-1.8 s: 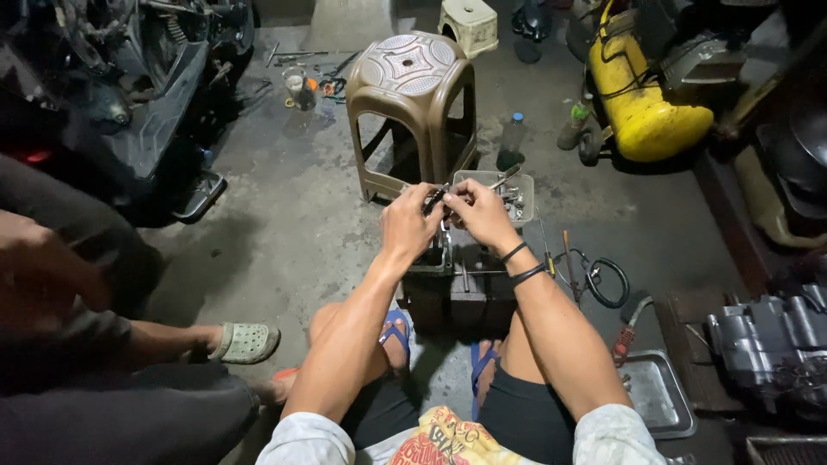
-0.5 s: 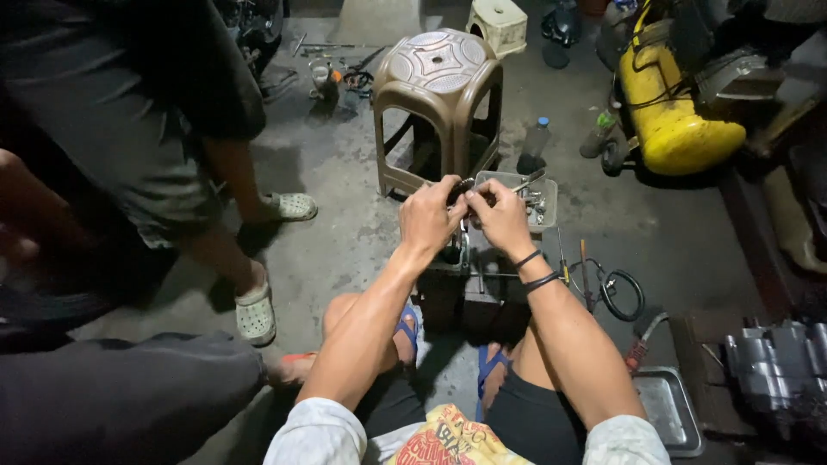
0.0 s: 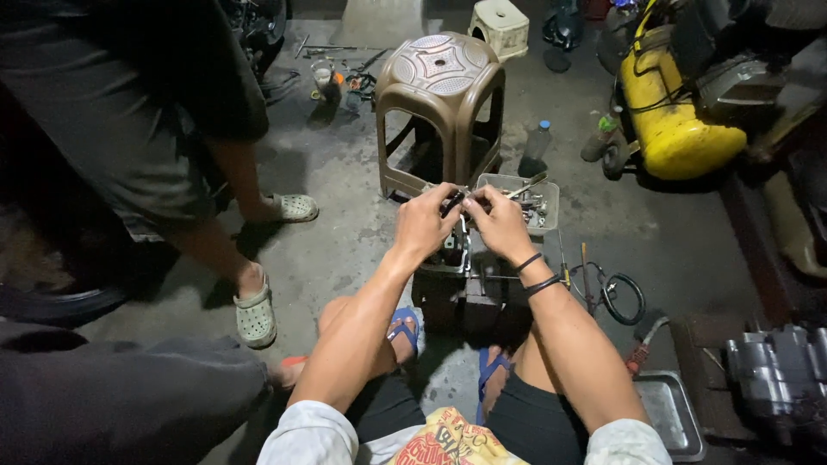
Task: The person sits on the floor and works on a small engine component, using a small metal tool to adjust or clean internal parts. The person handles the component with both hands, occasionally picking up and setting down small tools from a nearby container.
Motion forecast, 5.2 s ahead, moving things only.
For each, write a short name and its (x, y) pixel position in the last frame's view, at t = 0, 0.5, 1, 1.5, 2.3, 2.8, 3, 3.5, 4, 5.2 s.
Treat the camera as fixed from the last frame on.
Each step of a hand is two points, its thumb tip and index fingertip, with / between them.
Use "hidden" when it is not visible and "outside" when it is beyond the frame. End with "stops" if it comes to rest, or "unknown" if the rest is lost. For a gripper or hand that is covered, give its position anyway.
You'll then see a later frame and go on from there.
toothed metal sprocket: (452, 201) (451, 203) (456, 203) (464, 198) (473, 188) (463, 186) (467, 183) hidden hidden (494, 177)
left hand: (457, 209)/(458, 195) (459, 213)/(456, 196) (464, 215)/(463, 198) (470, 208)/(469, 187) (481, 185)/(472, 173) (473, 180)/(468, 178) (476, 176)/(472, 179) (496, 187)/(488, 190) (479, 178)/(464, 181) (486, 169)/(488, 152)
right hand: (466, 202)/(469, 199) (465, 207)/(466, 211) (470, 207)/(470, 214) (471, 203)/(471, 210) (517, 184)/(520, 181) (547, 175)/(538, 171) (560, 178)/(551, 175) (598, 192)/(593, 187) (604, 191)/(602, 188) (533, 164)/(537, 157)

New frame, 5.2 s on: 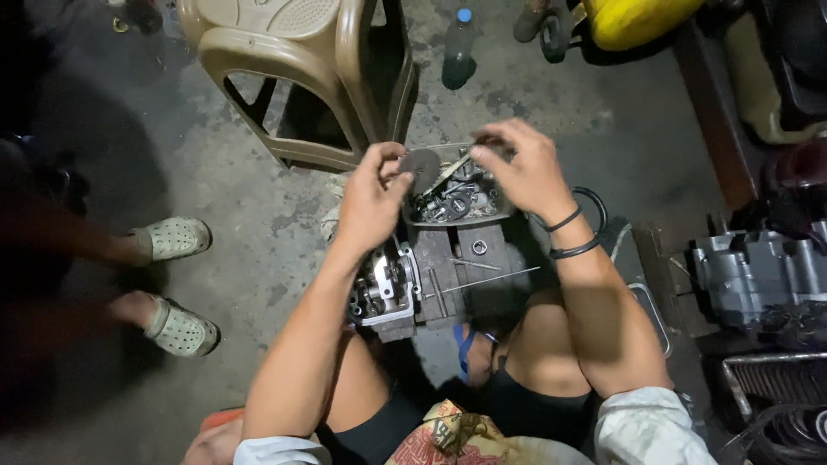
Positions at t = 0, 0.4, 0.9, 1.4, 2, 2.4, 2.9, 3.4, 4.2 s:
toothed metal sprocket: (420, 169) (470, 164) (474, 194) (469, 202) stops
scraper knife with pale handle: (450, 171) (450, 171) (450, 171) (450, 171) (470, 154) (521, 136) (579, 97) (552, 114) (440, 212)
silver flanged cylindrical engine part: hidden hidden hidden hidden hidden hidden hidden (455, 154) (387, 240)
left hand: (407, 182)/(403, 151) (426, 179)/(418, 148) (421, 176)/(418, 159) (415, 174)/(410, 160) (437, 187)/(439, 173) (446, 182)/(443, 173) (461, 167)/(470, 167) (450, 175)/(447, 147) (401, 269)/(356, 230)
right hand: (472, 153)/(476, 135) (482, 166)/(482, 149) (479, 204)/(480, 193) (489, 157)/(495, 125) (509, 125)/(514, 114) (514, 127)/(505, 118) (564, 114)/(552, 102) (537, 122)/(531, 119) (413, 230)/(412, 220)

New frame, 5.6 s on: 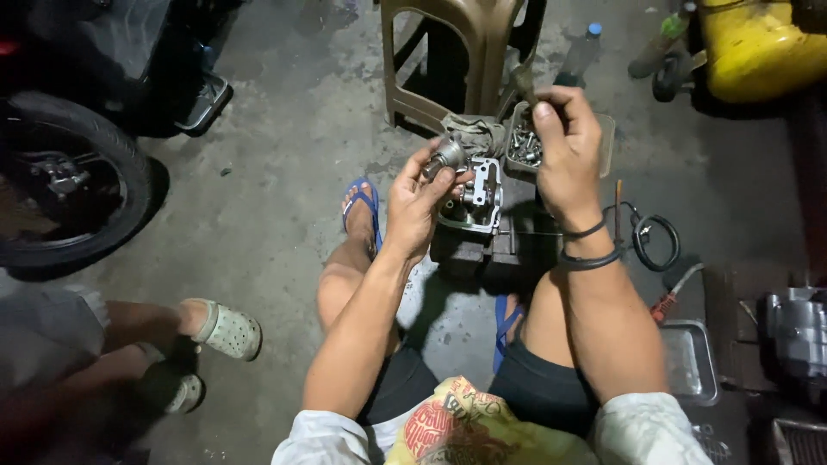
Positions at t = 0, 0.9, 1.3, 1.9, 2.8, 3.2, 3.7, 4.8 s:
scraper knife with pale handle: (529, 90) (483, 159) (484, 158) (562, 180) (559, 180) (559, 177) (537, 186) (534, 177)
silver flanged cylindrical engine part: (447, 155) (449, 170) (452, 172) (516, 190) (513, 184) (500, 174) (500, 173) (487, 163)
left hand: (451, 173)/(440, 139) (447, 189)/(438, 153) (451, 192)/(441, 155) (507, 213)/(509, 174) (516, 202)/(503, 163) (515, 193)/(487, 155) (513, 192)/(486, 157) (488, 181)/(479, 150)
right hand: (544, 105)/(534, 96) (501, 150)/(507, 149) (500, 152)/(506, 150) (589, 182)/(584, 182) (592, 184)/(590, 189) (584, 181)/(579, 186) (558, 186)/(558, 192) (554, 184)/(551, 191)

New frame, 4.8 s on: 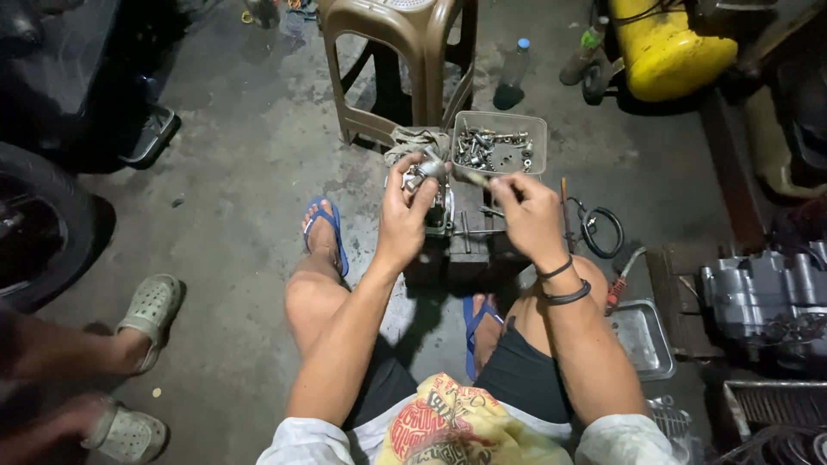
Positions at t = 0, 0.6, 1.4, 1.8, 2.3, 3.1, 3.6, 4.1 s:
scraper knife with pale handle: (476, 178) (508, 185) (470, 186) (476, 185) (473, 183) (481, 184) (470, 184) (468, 182)
silver flanged cylindrical engine part: (430, 168) (453, 176) (442, 181) (446, 183) (449, 180) (436, 178) (444, 177) (447, 188)
left hand: (433, 185)/(422, 157) (440, 190)/(434, 165) (453, 200)/(434, 173) (455, 197)/(437, 173) (454, 193)/(437, 171) (435, 195)/(421, 171) (441, 193)/(430, 172) (450, 205)/(443, 180)
right hand: (494, 183)/(493, 190) (472, 189)/(477, 177) (477, 193)/(480, 196) (487, 187)/(484, 194) (483, 187)/(480, 196) (491, 186)/(486, 192) (481, 185)/(478, 192) (476, 186)/(474, 195)

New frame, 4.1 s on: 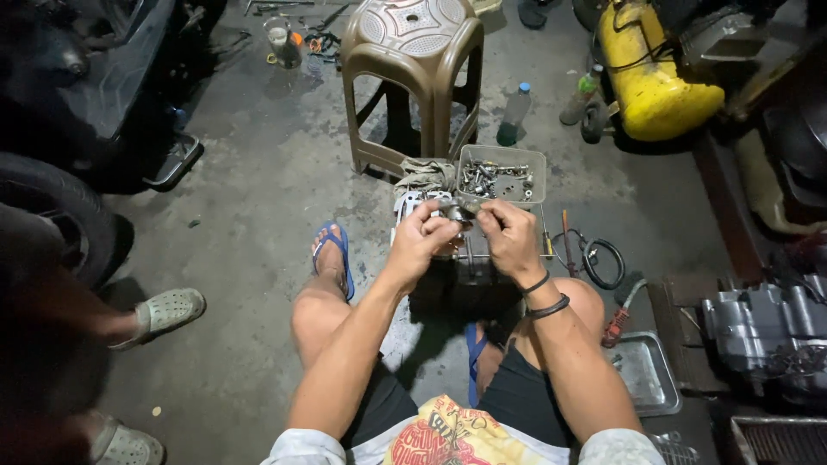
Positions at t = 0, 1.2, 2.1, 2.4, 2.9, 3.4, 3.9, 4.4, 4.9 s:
left hand: (455, 227)/(448, 205) (448, 214)/(441, 193) (449, 215)/(443, 196) (446, 211)/(438, 196) (449, 214)/(441, 198) (459, 222)/(450, 202) (461, 223)/(448, 201) (451, 215)/(442, 195) (457, 218)/(445, 198)
right hand: (479, 210)/(477, 218) (478, 209)/(482, 221) (487, 206)/(489, 218) (474, 212)/(479, 226) (476, 210)/(483, 228) (477, 211)/(484, 234) (480, 213)/(490, 233) (489, 213)/(500, 228) (482, 216)/(486, 228)

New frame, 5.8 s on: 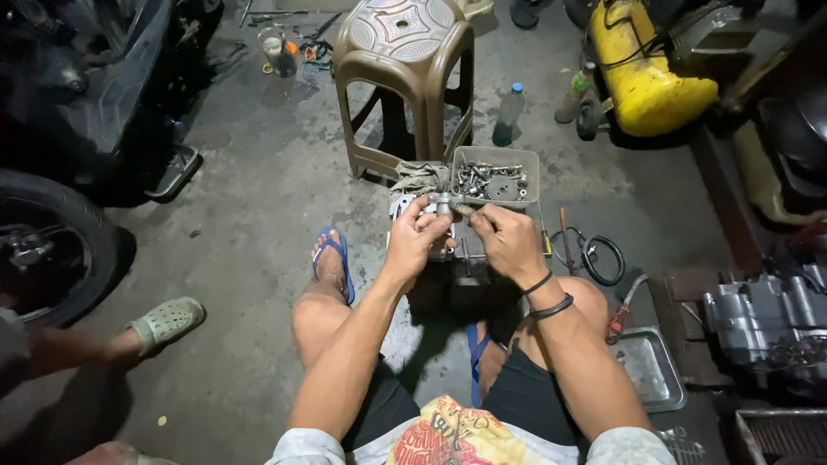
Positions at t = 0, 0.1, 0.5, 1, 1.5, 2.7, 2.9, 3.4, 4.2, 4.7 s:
left hand: (449, 219)/(439, 197) (444, 214)/(437, 194) (447, 219)/(440, 201) (449, 219)/(442, 201) (451, 220)/(445, 199) (444, 218)/(445, 199) (442, 218)/(442, 197) (438, 216)/(439, 189) (466, 237)/(447, 210) (457, 229)/(439, 203)

